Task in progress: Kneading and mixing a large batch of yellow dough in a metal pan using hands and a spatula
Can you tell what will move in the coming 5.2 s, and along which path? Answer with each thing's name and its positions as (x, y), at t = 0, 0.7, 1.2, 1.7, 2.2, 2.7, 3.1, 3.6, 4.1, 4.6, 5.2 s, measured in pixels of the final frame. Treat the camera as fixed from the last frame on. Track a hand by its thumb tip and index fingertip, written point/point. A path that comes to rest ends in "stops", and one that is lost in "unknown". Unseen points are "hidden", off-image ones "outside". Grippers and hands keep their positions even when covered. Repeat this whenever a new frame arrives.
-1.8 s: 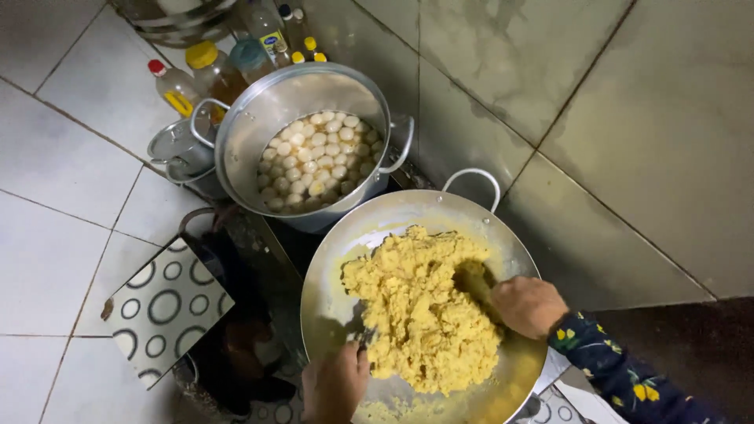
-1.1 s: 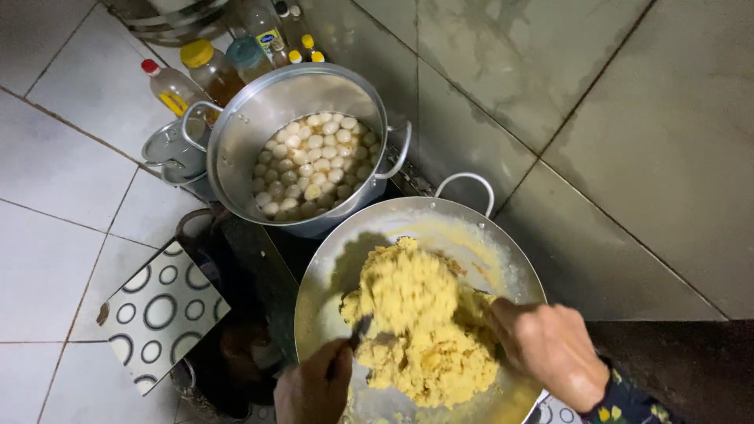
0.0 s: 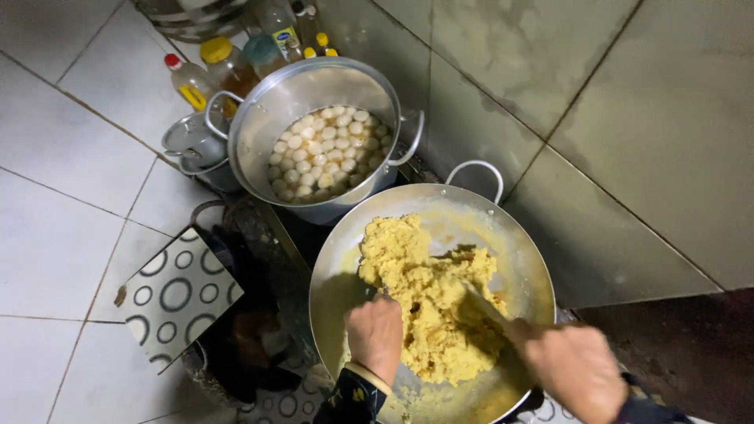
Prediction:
metal spatula: (489, 311) (456, 243) (477, 243) (467, 232) (484, 226) (463, 219) (459, 219) (455, 218) (430, 229) (422, 227) (456, 235)
dark-handled spatula: (375, 292) (385, 288) (382, 300) (391, 295) stops
yellow dough: (430, 302) (429, 295) (438, 293) (442, 290) (446, 289) (448, 288) (447, 289) (446, 290) stops
left hand: (394, 315)/(382, 333) (401, 307)/(384, 331) (400, 320)/(392, 341) (412, 314)/(400, 336) (409, 313)/(395, 335) (415, 320)/(397, 341) (417, 322)/(396, 343) (419, 327)/(395, 341) (414, 318)/(395, 338) (411, 318)/(396, 336) (404, 311)/(394, 340)
right hand: (535, 346)/(526, 340) (478, 268)/(482, 266) (508, 260)/(514, 279) (488, 245)/(497, 261) (501, 240)/(513, 265) (483, 222)/(493, 235) (480, 225)/(488, 237) (468, 220)/(484, 238) (441, 233)/(455, 254) (434, 246)/(448, 252) (480, 247)/(499, 255)

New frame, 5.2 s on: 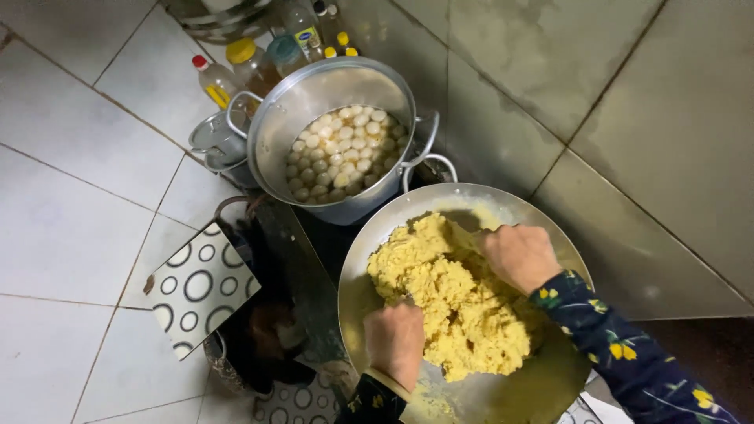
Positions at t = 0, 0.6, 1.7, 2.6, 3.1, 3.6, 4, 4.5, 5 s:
metal spatula: (468, 240) (444, 223) (444, 241) stops
left hand: (412, 315)/(401, 344) (409, 318)/(402, 345) (421, 326)/(403, 350) (416, 334)/(397, 352) (417, 339)/(398, 354) (418, 336)/(393, 336) (413, 334)/(395, 348) (413, 334)/(390, 316) (407, 332)/(394, 341)
right hand: (492, 253)/(512, 262) (445, 225)/(470, 243) (459, 267)/(472, 278) (455, 264)/(470, 280) stops

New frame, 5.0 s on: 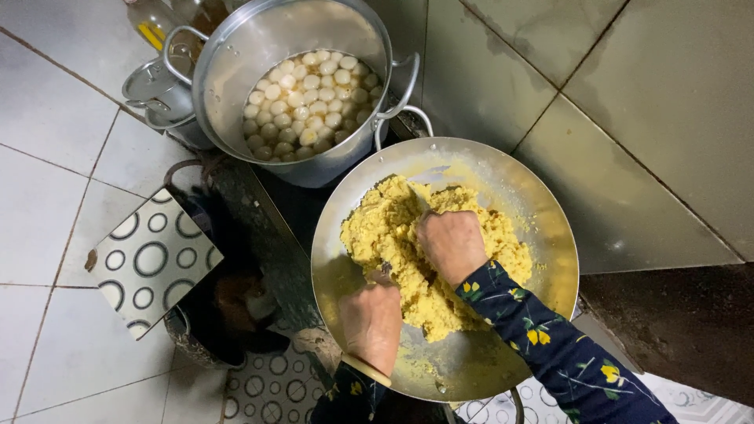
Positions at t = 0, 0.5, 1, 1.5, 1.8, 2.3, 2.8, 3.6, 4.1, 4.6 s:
metal spatula: (421, 201) (421, 202) (422, 203) (423, 203) (423, 203) (421, 204) (422, 204) (425, 205) (491, 234) (476, 251)
dark-handled spatula: (384, 269) (385, 269) (384, 270) (384, 270) (384, 270) (383, 271) (384, 271) (384, 271) (350, 290) (385, 276)
left hand: (385, 297)/(371, 306) (387, 301)/(370, 307) (384, 297)/(367, 288) (383, 301)/(372, 305) (383, 299)/(369, 292) (378, 298)/(369, 275) (379, 305)/(372, 320) (381, 301)/(367, 287) (341, 302)/(336, 314) (388, 292)/(375, 300)
right hand: (430, 231)/(443, 244) (431, 228)/(442, 247) (430, 227)/(442, 246) (430, 227)/(443, 248) (435, 228)/(442, 249) (431, 228)/(441, 247) (430, 230)/(443, 249) (439, 230)/(447, 235) (540, 253)/(551, 264) (492, 275)/(471, 262)

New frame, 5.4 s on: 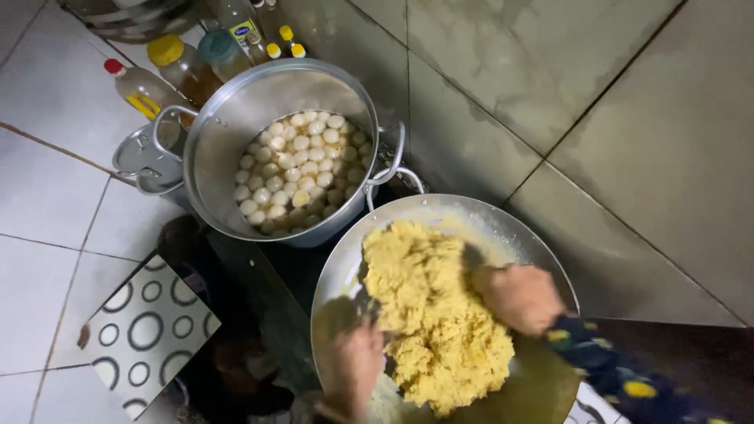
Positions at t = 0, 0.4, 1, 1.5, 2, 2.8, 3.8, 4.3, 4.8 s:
metal spatula: (474, 264) (496, 299) (519, 365) (507, 377) (482, 359) (540, 351) (462, 343) (528, 334) (475, 389)
dark-handled spatula: (368, 306) (373, 336) (395, 383) (364, 361) (408, 321) (338, 403) (372, 329) (357, 310) (361, 380)
yellow dough: (436, 313) (440, 327) (445, 333) (433, 321) (439, 319) (439, 327) (424, 310) (431, 308) (431, 316)
left hand: (373, 330)/(363, 330) (366, 353)/(359, 362) (397, 402)/(389, 418) (350, 373)/(353, 374) (403, 342)/(392, 341) outside/(321, 423) (374, 343)/(367, 349) (340, 325)/(335, 332) (352, 391)/(347, 393)
right hand: (500, 290)/(503, 307) (517, 309)/(530, 312) (573, 387)/(582, 388) (525, 388)/(522, 396) (533, 375)/(535, 364) (611, 372)/(623, 377) (474, 355)/(480, 375) (552, 350)/(556, 371) (486, 402)/(480, 419)

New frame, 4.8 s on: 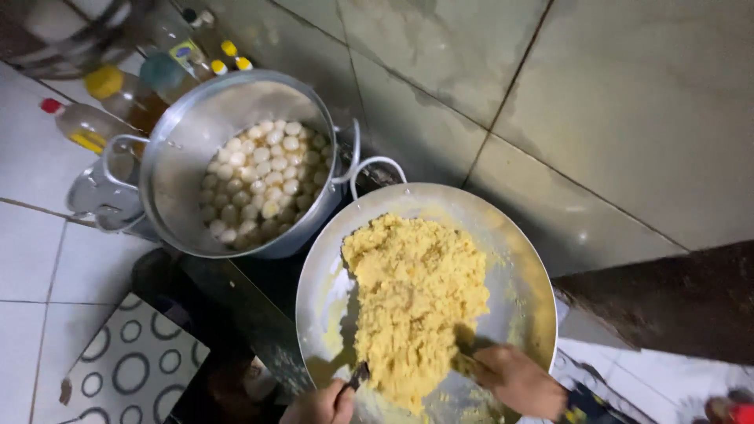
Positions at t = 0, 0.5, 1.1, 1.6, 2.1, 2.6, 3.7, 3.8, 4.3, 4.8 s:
metal spatula: (467, 360) (527, 310) (453, 337) (456, 316) (440, 309) (443, 319) (393, 407) (405, 388) (372, 392) (346, 392)
dark-handled spatula: (358, 376) (323, 367) (347, 363) (405, 315) (397, 352) (410, 307) hidden hidden hidden hidden
yellow dough: (415, 300) (418, 295) (411, 300) (416, 284) (415, 288) (422, 283) (425, 302) stops
left hand: (351, 388)/(346, 392) (316, 380)/(311, 382) (341, 377)/(334, 385) (396, 358)/(388, 346) (391, 375)/(386, 364) (387, 331)/(392, 353) (385, 318)/(381, 328) (386, 320)/(383, 329) (381, 323)/(373, 331) (389, 319)/(381, 333)
right hand: (479, 370)/(476, 387) (545, 306)/(560, 321) (475, 341)/(476, 354) (493, 333)/(507, 348) (469, 315)/(474, 337) (461, 321)/(471, 335) (412, 423)/(417, 403) outside/(423, 407) (377, 418)/(382, 416) (364, 402)/(377, 415)

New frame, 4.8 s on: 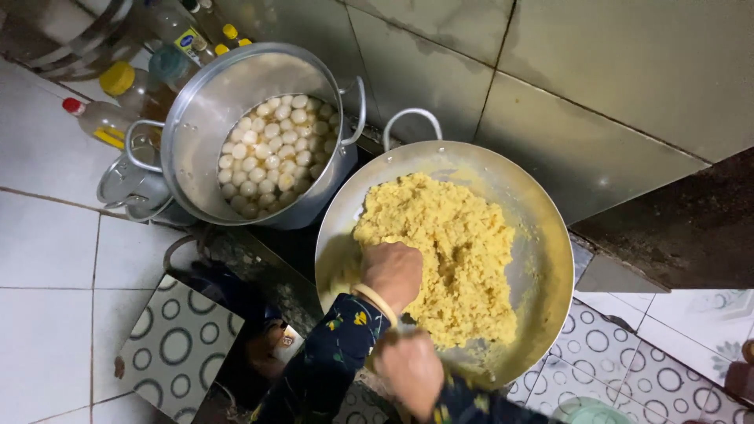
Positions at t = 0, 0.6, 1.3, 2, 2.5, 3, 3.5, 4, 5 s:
metal spatula: (375, 347) (350, 272) (455, 359) (377, 320) (445, 363) (450, 364) (454, 365) (431, 359) (430, 360)
left hand: (410, 274)/(403, 288) (413, 270)/(410, 285) (414, 279)/(414, 295) (420, 286)/(415, 301) (422, 287)/(423, 300) (426, 282)/(427, 293) (420, 274)/(422, 293) (414, 275)/(419, 293) (416, 276)/(414, 293)
right hand: (392, 356)/(405, 366) (393, 361)/(406, 374) (506, 366)/(481, 361) (452, 366)/(464, 369) (504, 420)/(529, 408) (443, 357)/(455, 376) (489, 379)/(510, 387) (462, 363)/(495, 377) (443, 353)/(467, 372)

